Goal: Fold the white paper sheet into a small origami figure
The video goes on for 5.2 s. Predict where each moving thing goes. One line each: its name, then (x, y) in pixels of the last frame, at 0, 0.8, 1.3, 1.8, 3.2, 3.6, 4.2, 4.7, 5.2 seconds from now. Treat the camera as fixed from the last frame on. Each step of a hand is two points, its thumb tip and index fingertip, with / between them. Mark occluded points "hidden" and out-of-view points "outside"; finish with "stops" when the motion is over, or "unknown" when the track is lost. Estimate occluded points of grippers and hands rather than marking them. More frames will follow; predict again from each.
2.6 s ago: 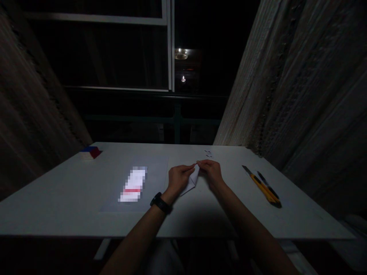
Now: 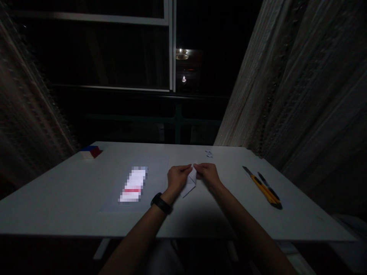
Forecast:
folded white origami paper: (190, 181) (189, 180) (188, 190) (187, 185) (188, 182) stops
left hand: (192, 169)/(191, 166) (189, 167)/(187, 164) (192, 165)/(191, 169) (188, 162)/(191, 166) (190, 164)/(188, 167) (188, 163)/(188, 166) stops
right hand: (194, 165)/(196, 170) (191, 167)/(193, 175) (188, 175)/(194, 182) (189, 172)/(193, 179) (190, 172)/(194, 179) (189, 176)/(192, 181) (188, 175)/(192, 182) (189, 176)/(193, 181) (189, 178)/(195, 182)

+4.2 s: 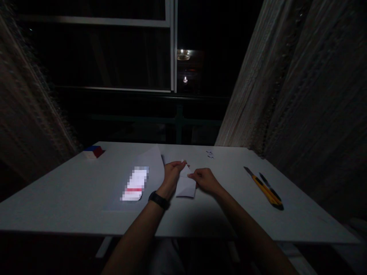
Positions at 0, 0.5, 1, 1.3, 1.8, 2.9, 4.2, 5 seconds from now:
folded white origami paper: (186, 183) (186, 182) (185, 182) (185, 182) (185, 182) (193, 180) (192, 171) (193, 177)
left hand: (187, 162)/(186, 166) (187, 162)/(187, 165) (187, 161)/(187, 165) (185, 160)/(185, 163) (182, 159)/(183, 161) (195, 170)/(195, 169) (191, 166)/(192, 165) (194, 171)/(193, 169)
right hand: (188, 175)/(193, 182) (189, 176)/(193, 180) (189, 178)/(195, 182) (191, 177)/(196, 182) (191, 179)/(195, 183) (199, 164)/(201, 168) (196, 168)/(195, 160) (198, 166)/(198, 165)

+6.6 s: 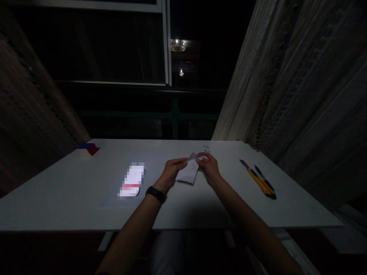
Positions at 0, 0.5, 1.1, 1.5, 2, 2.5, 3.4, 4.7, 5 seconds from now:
right hand: (197, 161)/(199, 155) (195, 164)/(198, 154) (197, 156)/(196, 160) (193, 160)/(193, 164) (193, 160)/(192, 164) (192, 161)/(194, 167) (191, 164)/(190, 163) (197, 163)/(193, 160) (197, 162)/(194, 161)

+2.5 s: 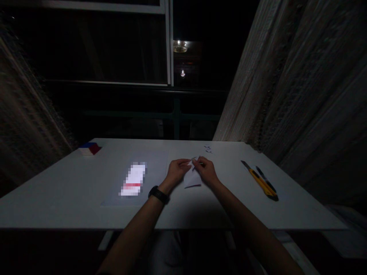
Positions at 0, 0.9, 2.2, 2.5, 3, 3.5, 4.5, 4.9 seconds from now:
left hand: (192, 167)/(191, 161) (190, 164)/(189, 158) (188, 165)/(190, 160) (188, 163)/(190, 161) (192, 164)/(192, 162) (193, 164)/(192, 163) (195, 171)/(192, 171) (194, 169)/(190, 172)
right hand: (194, 161)/(196, 167) (193, 164)/(192, 163) (199, 163)/(195, 160) (199, 163)/(196, 161) (194, 162)/(193, 163) (194, 162)/(195, 164) (194, 167)/(197, 169) (194, 164)/(195, 167)

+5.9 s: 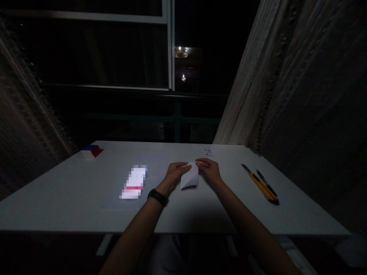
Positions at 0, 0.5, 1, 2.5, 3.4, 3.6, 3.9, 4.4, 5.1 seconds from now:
folded white origami paper: (190, 176) (189, 177) (188, 176) (190, 181) (186, 184) (184, 181) (183, 176) (185, 181) (188, 176)
left hand: (192, 167)/(190, 166) (190, 165)/(189, 170) (189, 163)/(189, 167) (191, 166)/(193, 169) (192, 168)/(192, 170) (191, 168)/(191, 170) (186, 162)/(186, 165) (188, 161)/(187, 170) (192, 165)/(189, 170)
right hand: (196, 164)/(196, 162) (194, 166)/(194, 163) (196, 165)/(194, 163) (193, 169)/(194, 166) (192, 172)/(194, 168) (191, 171)/(193, 167) (190, 167)/(189, 171) (188, 172)/(189, 174) (192, 168)/(193, 172)

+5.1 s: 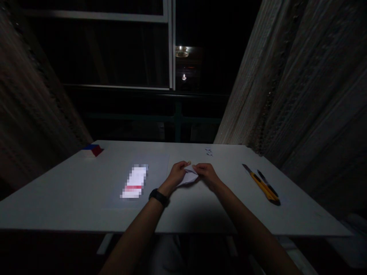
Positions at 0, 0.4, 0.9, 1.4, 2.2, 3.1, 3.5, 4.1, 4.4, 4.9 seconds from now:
left hand: (193, 164)/(190, 170) (194, 170)/(193, 171) (196, 171)/(194, 172) (195, 167)/(192, 172) (192, 165)/(191, 163) (193, 169)/(190, 165) (194, 171)/(190, 167) (195, 174)/(189, 163) (196, 175)/(190, 166) (196, 172)/(195, 168)

